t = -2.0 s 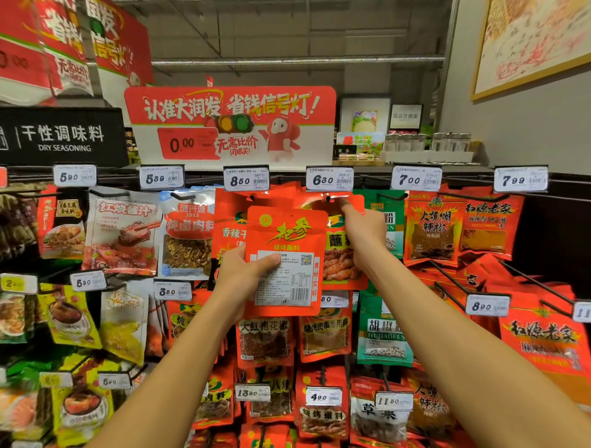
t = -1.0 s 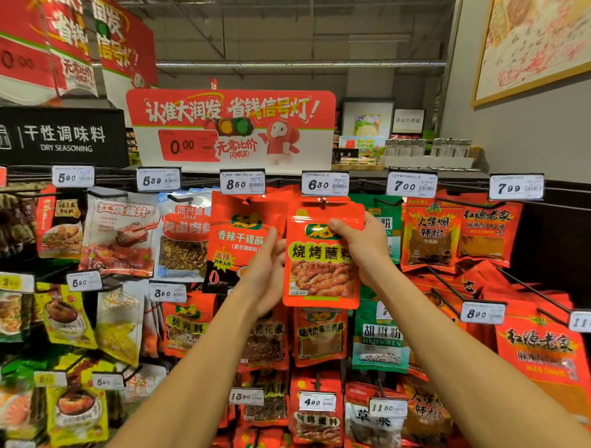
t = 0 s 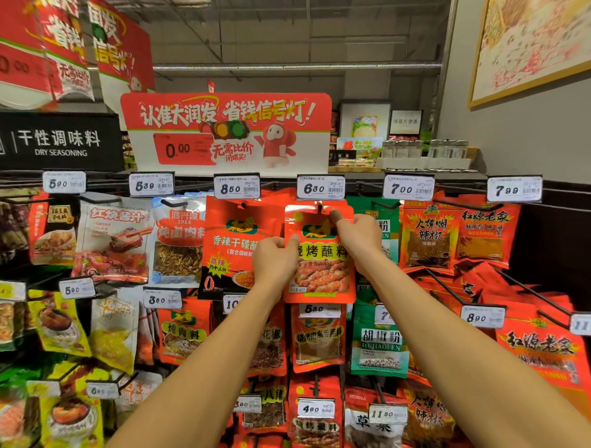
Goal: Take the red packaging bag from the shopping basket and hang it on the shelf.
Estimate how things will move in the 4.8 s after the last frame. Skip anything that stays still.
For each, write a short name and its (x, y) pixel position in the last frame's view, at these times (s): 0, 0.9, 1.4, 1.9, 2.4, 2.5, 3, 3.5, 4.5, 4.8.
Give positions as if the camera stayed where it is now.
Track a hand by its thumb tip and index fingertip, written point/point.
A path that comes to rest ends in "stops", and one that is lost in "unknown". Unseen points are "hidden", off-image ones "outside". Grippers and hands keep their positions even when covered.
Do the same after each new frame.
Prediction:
red seasoning bag: (319, 253) (319, 241) (321, 236) stops
red seasoning bag: hidden hidden hidden outside outside outside outside outside outside (326, 388)
red seasoning bag: hidden hidden hidden hidden hidden hidden outside outside outside (260, 384)
left hand: (295, 235)/(290, 255) (312, 252)/(300, 232) (278, 359)/(289, 363) outside outside outside outside outside outside (255, 383)/(252, 359)
right hand: (333, 207)/(342, 229) (353, 233)/(352, 241) (354, 364)/(350, 373) outside outside outside outside outside outside (327, 357)/(324, 352)

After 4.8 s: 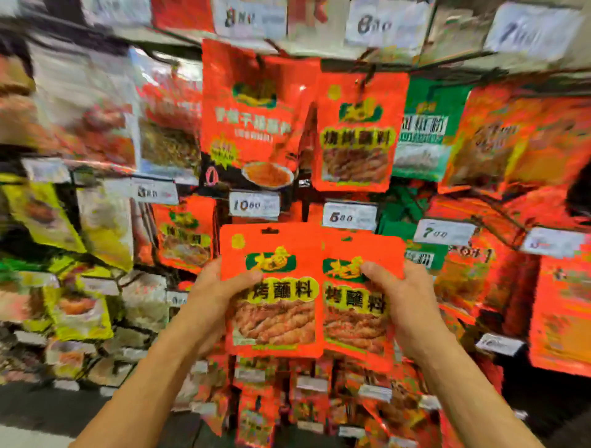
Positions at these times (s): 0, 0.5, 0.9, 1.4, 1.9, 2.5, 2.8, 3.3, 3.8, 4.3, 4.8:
red seasoning bag: (356, 300) (365, 159) (363, 138) (363, 145) hidden hidden hidden hidden hidden hidden hidden
red seasoning bag: (273, 289) (277, 187) (310, 156) (341, 148) (363, 139) (359, 138) (357, 132) (361, 117) stops
left hand: (267, 288)/(264, 263) (255, 133)/(264, 139) (295, 92)/(298, 107) (321, 77)/(329, 96) (351, 69)/(351, 79) (343, 129)/(328, 102) (339, 132)/(331, 98) (317, 164)/(329, 167) (264, 404)/(273, 403) outside outside
right hand: (359, 267)/(354, 261) (397, 86)/(390, 113) (393, 68)/(397, 86) (402, 64)/(403, 105) (401, 62)/(418, 95) (383, 111)/(384, 130) (377, 111)/(381, 132) (426, 168)/(417, 174) (346, 414)/(340, 421) outside outside

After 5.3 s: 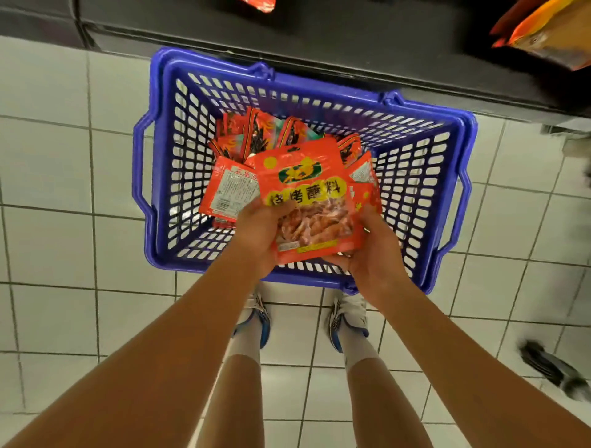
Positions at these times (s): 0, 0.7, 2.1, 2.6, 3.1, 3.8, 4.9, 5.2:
red seasoning bag: (307, 200) (264, 209) hidden hidden hidden hidden hidden hidden
left hand: (291, 209)/(291, 198) (256, 215)/(256, 195) unknown
right hand: (355, 206)/(338, 213) (367, 219)/(364, 214) unknown

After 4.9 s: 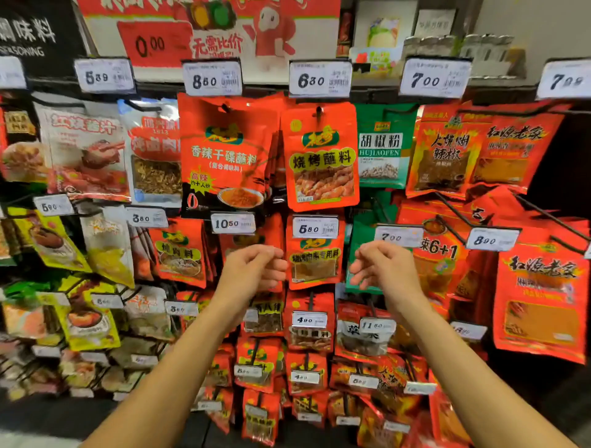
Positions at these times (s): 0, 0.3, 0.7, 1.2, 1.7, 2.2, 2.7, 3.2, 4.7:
red seasoning bag: hidden outside outside outside outside outside outside (315, 386) (325, 174)
red seasoning bag: hidden hidden hidden outside outside outside outside (262, 379) (300, 183)
left hand: (270, 251)/(282, 257) (258, 387)/(266, 391) outside outside outside outside outside (257, 363)/(253, 352) (282, 128)/(290, 143)
right hand: (361, 252)/(357, 262) (340, 391)/(336, 401) outside outside outside outside outside (321, 353)/(316, 352) (350, 113)/(340, 142)

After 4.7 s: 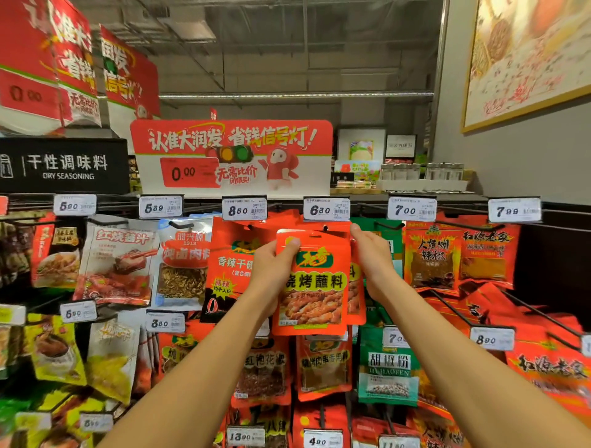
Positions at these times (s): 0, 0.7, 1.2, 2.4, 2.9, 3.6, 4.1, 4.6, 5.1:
red seasoning bag: (312, 282) (327, 273) (324, 266) hidden hidden hidden hidden hidden hidden
left hand: (298, 238)/(304, 250) (308, 252)/(292, 252) (310, 265)/(291, 244) outside outside outside outside outside outside
right hand: (351, 224)/(344, 246) (347, 238)/(351, 247) (342, 243)/(351, 253) outside unknown

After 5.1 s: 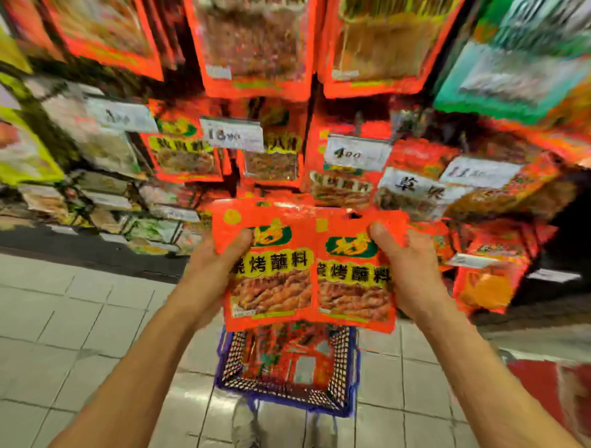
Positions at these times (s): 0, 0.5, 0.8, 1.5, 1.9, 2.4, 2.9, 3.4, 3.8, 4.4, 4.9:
red seasoning bag: (266, 263) outside outside outside outside outside outside outside outside hidden hidden

